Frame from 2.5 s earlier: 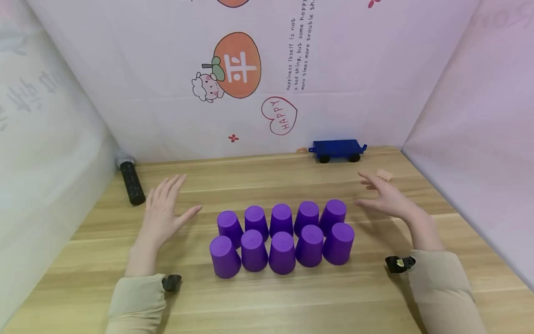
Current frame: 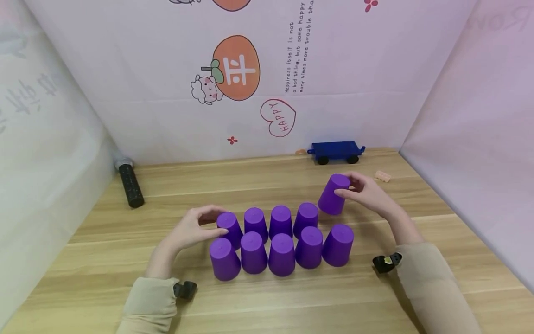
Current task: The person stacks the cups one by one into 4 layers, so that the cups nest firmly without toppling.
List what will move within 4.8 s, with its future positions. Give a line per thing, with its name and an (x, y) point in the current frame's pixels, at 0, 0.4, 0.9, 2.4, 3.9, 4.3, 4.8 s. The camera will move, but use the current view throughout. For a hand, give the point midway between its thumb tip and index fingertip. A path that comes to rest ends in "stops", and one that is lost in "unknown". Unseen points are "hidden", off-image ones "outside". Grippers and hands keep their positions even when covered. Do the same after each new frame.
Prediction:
purple plastic cup: (335, 194) (320, 187) (296, 189) (285, 193) stops
purple plastic cup: (229, 227) (229, 227) (229, 227) (229, 227) (228, 227) (222, 224) (225, 210)
left hand: (233, 223) (233, 223) (233, 224) (233, 223) (230, 222) (224, 216) (227, 200)
right hand: (341, 186) (325, 179) (300, 179) (293, 183) (320, 209) (314, 214) (312, 216)

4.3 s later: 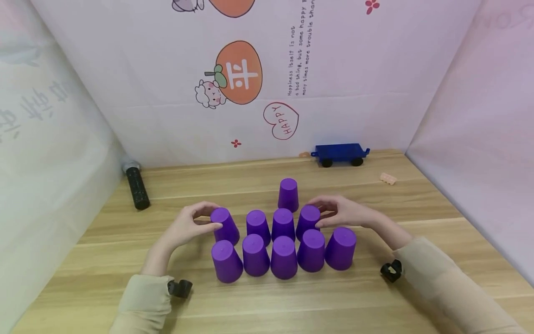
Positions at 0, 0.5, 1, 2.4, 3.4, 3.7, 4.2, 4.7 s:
purple plastic cup: (224, 225) (228, 212) (241, 201) (267, 197) stops
purple plastic cup: (308, 220) (308, 220) (308, 220) (309, 221) (323, 216) (329, 205) (318, 195) (310, 195)
left hand: (227, 218) (230, 202) (244, 191) (270, 188) (243, 208) (249, 217) (254, 222) (258, 222)
right hand: (316, 216) (314, 218) (314, 219) (315, 220) (330, 207) (335, 196) (324, 186) (316, 188)

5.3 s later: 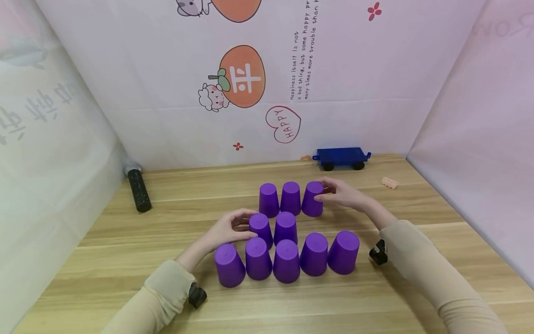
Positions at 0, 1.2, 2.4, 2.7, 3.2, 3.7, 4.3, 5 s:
purple plastic cup: (260, 227) (243, 225) (243, 205) (246, 203) stops
purple plastic cup: (344, 252) (344, 252) (343, 252) (343, 253) (343, 254) (345, 255) (357, 233) (339, 182)
left hand: (263, 225) (245, 217) (246, 197) (249, 196) (250, 195) (237, 198) (207, 207) (215, 238)
right hand: (318, 191) (357, 191) (354, 244) (352, 244) (351, 245) (354, 245) (369, 222) (347, 171)

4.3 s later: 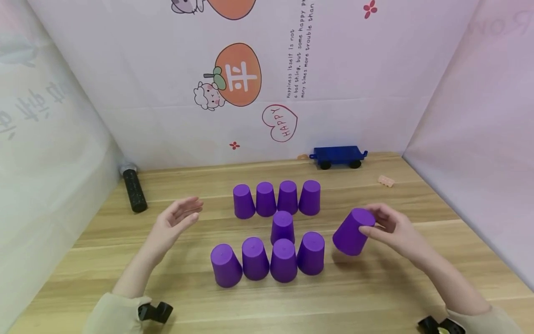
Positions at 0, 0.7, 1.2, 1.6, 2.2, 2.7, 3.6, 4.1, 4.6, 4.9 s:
purple plastic cup: (354, 232) (335, 181) (304, 172) stops
purple plastic cup: (226, 265) (226, 265) (226, 265) (226, 265) (226, 266) (222, 262) (214, 211) (225, 187) (234, 177) (242, 175)
left hand: (203, 207) (211, 239) (224, 251) (231, 254) (232, 258) (226, 251) (218, 200) (228, 176) (239, 167) (247, 164)
right hand: (366, 220) (343, 169) (311, 159) (306, 161) (306, 162) (319, 165) (338, 215) (326, 239) (318, 243) (316, 243)

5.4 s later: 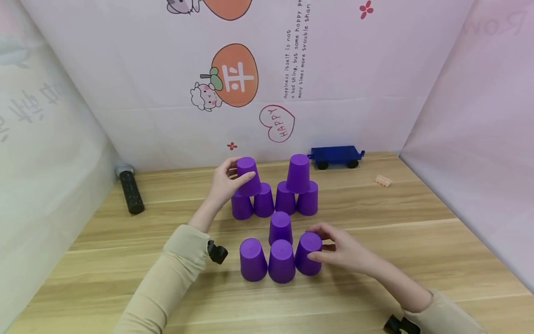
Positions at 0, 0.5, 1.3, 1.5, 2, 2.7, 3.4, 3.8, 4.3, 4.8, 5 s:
purple plastic cup: (309, 253) (308, 253) (315, 251) (323, 247) (338, 220) (324, 152) (276, 146) (272, 167) (272, 174) stops
left hand: (254, 166) (254, 167) (238, 186) (238, 196) (245, 235) (255, 253) stops
right hand: (313, 244) (312, 245) (321, 240) (329, 236) (348, 208) (334, 138) (280, 133) (274, 156) (276, 162) stops

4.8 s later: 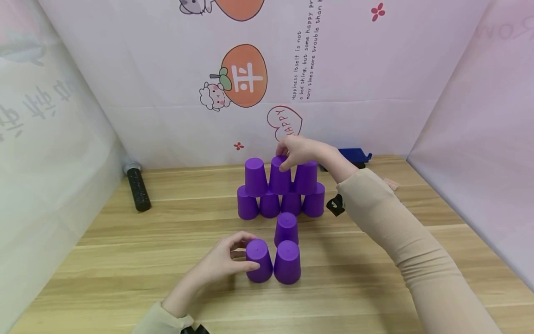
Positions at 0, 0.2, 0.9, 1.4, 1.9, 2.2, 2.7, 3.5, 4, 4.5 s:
purple plastic cup: (259, 261) (259, 261) (251, 252) (237, 218) (239, 188) (245, 162) (260, 146) (267, 146) stops
left hand: (264, 254) (264, 254) (257, 240) (242, 207) (243, 174) (249, 149) (264, 132) (273, 132) (273, 133) (265, 138)
right hand: (284, 164) (285, 164) (294, 147) (328, 180) (326, 227) (314, 244) (299, 251) (291, 256) (291, 257) (294, 253)

